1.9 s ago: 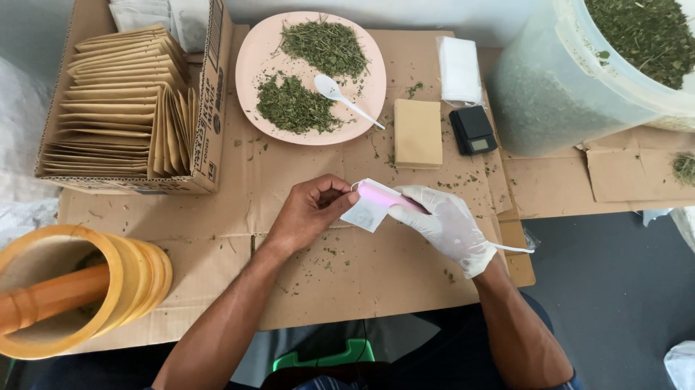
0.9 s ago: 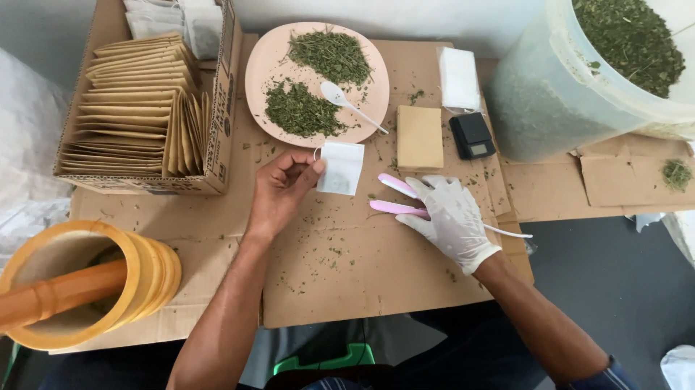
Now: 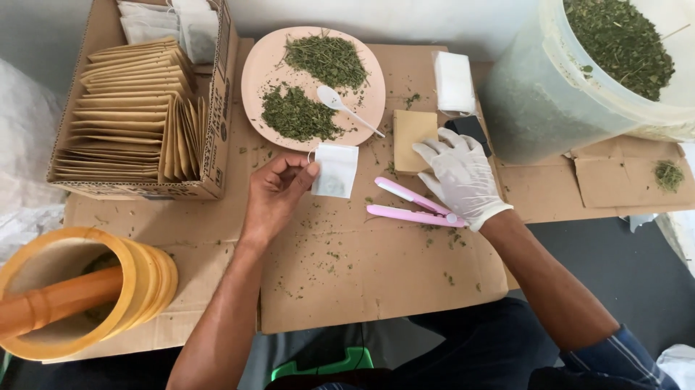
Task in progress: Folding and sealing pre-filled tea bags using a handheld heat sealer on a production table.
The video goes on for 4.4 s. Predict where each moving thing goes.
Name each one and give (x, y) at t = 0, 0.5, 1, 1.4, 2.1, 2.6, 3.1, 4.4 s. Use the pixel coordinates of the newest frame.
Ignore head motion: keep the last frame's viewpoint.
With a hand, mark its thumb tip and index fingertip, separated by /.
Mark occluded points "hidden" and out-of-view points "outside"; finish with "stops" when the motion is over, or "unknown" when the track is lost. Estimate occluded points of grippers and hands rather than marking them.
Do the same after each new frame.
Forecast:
white filled tea bag: (335, 171) (339, 174) (363, 212) (359, 206) (359, 205) (375, 184) (382, 164) (371, 213)
brown paper sachet: (415, 140) (420, 135) (366, 165) (337, 192) (341, 180) (329, 185) (346, 200) (344, 192)
left hand: (315, 167)/(314, 165) (321, 177)/(321, 170) (344, 210)/(345, 207) (343, 207)/(345, 202) (343, 200)/(345, 193) (324, 188)/(324, 185) (334, 201)/(338, 189) (359, 216)/(365, 175)
right hand: (421, 178)/(418, 150) (429, 158)/(429, 146) (395, 160)/(392, 144) (372, 174)/(359, 166) (365, 199)/(358, 187) (391, 178)/(379, 171) (381, 160)/(381, 157) (349, 193)/(359, 193)

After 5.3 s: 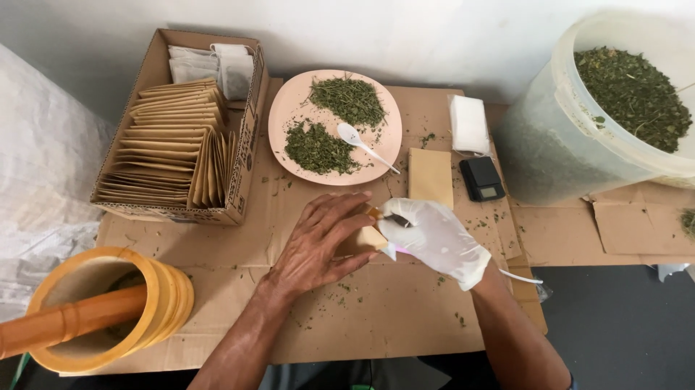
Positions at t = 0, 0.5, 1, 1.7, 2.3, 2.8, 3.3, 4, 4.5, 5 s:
white filled tea bag: (389, 249) (385, 264) (384, 272) (383, 275) (399, 245) (417, 208) (397, 216) (385, 200) (385, 202) (372, 207)
brown paper sachet: (367, 235) (372, 238) (373, 244) (371, 248) (371, 247) (361, 234) (362, 235) (356, 228) (357, 229) (348, 222)
left hand: (374, 253)/(377, 219) (381, 265)/(386, 213) (378, 273)/(383, 218) (383, 273)/(385, 219) (384, 266)/(382, 218) (378, 258)/(359, 209) (380, 260)/(356, 207) (379, 254)/(346, 196) (381, 256)/(349, 196) (371, 245)/(338, 194)
right hand: (373, 230)/(371, 229) (369, 241)/(368, 227) (381, 249)/(379, 244) (386, 251)/(375, 245) (380, 252)/(377, 238) (417, 212)/(411, 190) (398, 214)/(392, 196) (389, 203)/(401, 145) (373, 217)/(378, 198) (364, 222)/(362, 207)

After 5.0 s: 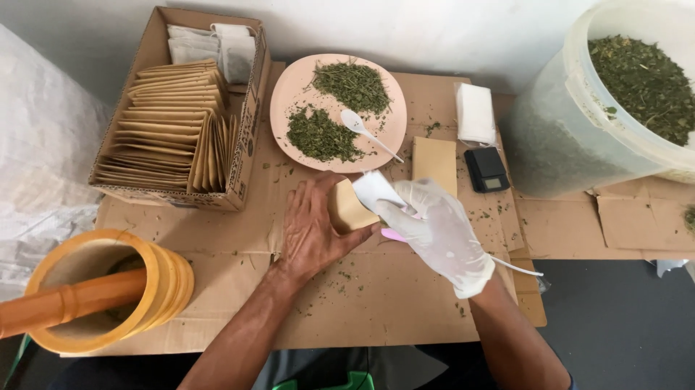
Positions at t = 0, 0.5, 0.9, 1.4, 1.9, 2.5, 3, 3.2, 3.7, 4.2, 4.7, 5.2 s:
white filled tea bag: (376, 193) (370, 199) (367, 207) hidden hidden hidden hidden hidden hidden hidden hidden hidden
brown paper sachet: (351, 208) (350, 209) (351, 210) (356, 213) (372, 190) (370, 205) (350, 200) (342, 192) (357, 201) (366, 198) stops
left hand: (373, 232)/(342, 179) (371, 228)/(339, 180) (373, 230)/(347, 186) (371, 232)/(354, 194) (330, 198)/(336, 179) (343, 217)/(344, 205) (327, 210)/(331, 206) (313, 210)/(316, 203) (341, 198)/(341, 184) (327, 199)/(336, 182) stops
right hand: (367, 208)/(366, 193) (367, 213)/(360, 209) (360, 231)/(348, 216) (351, 235)/(348, 223) (387, 207)/(375, 190) (373, 226)/(358, 208) (372, 230)/(364, 203) (386, 212)/(390, 186) (376, 206)/(383, 191) (387, 202)/(382, 172) (389, 206)/(381, 185) (383, 216)/(390, 175)

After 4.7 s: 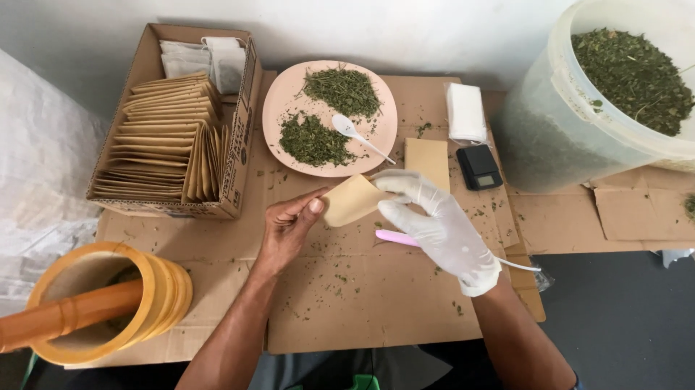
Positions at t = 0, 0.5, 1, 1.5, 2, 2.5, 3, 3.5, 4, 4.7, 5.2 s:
pink handheld heat sealer: (405, 237) (405, 237) (405, 237) (405, 237) (405, 237) (405, 237) (405, 237) (405, 237) (417, 230) (412, 203) (398, 202)
brown paper sachet: (353, 200) (354, 205) (346, 240) (344, 242) (350, 251) (348, 252) (354, 231) (357, 217) (340, 198) (363, 218) (363, 219)
left hand: (318, 206)/(327, 191) (313, 207)/(324, 193) (343, 223)/(343, 211) (333, 212)/(338, 205) (340, 220)/(343, 214) (339, 222)/(340, 214) (342, 218)/(349, 214) (335, 207)/(345, 201) (312, 191)/(320, 188) (339, 212)/(348, 207) (340, 212)/(351, 204)
right hand: (373, 209)/(365, 189) (369, 219)/(374, 179) (359, 227)/(364, 217) (352, 216)/(350, 205) (358, 222)/(353, 206) (363, 223)/(354, 213) (365, 211)/(363, 205) (390, 192)/(395, 185) (403, 249)/(412, 212) (379, 222)/(389, 177) (386, 214)/(392, 185)

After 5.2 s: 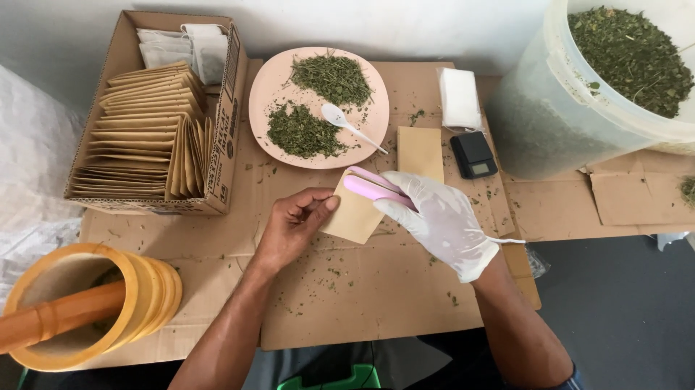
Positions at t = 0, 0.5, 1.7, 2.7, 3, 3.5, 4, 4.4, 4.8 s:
pink handheld heat sealer: (389, 192) (383, 193) (375, 189) (358, 187) (357, 192) (367, 209) stops
brown paper sachet: (356, 209) (354, 209) (350, 207) (335, 204) stops
left hand: (333, 202)/(344, 194) (330, 199)/(338, 180) (327, 192)/(343, 186) (316, 185)/(327, 194) (321, 189)/(333, 195) (325, 192)/(333, 196) (324, 191)/(333, 194) stops
right hand: (380, 204)/(386, 174) (377, 205)/(380, 176) (371, 194)/(370, 173) (348, 187)/(354, 171) (353, 189)/(354, 180) (361, 189)/(357, 196) (362, 189)/(359, 199) stops

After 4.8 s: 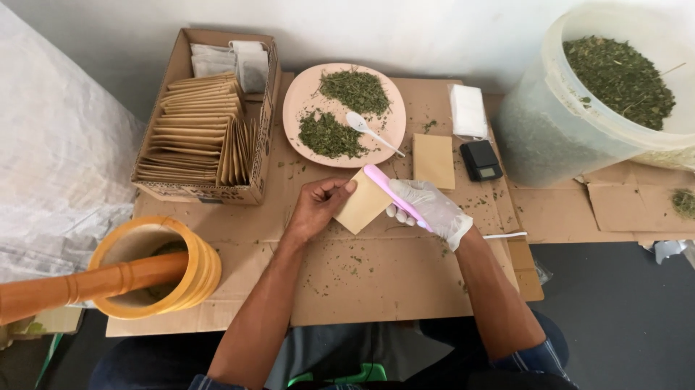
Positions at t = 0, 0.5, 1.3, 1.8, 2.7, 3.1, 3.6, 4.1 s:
pink handheld heat sealer: (396, 198) (389, 187) (385, 185) stops
right hand: (387, 180)/(383, 197) (384, 183)/(382, 189) (379, 188)/(383, 180) (380, 186)/(387, 172) (380, 188)/(387, 172) (380, 188)/(387, 172) (381, 187)/(388, 172) (378, 187)/(383, 172)

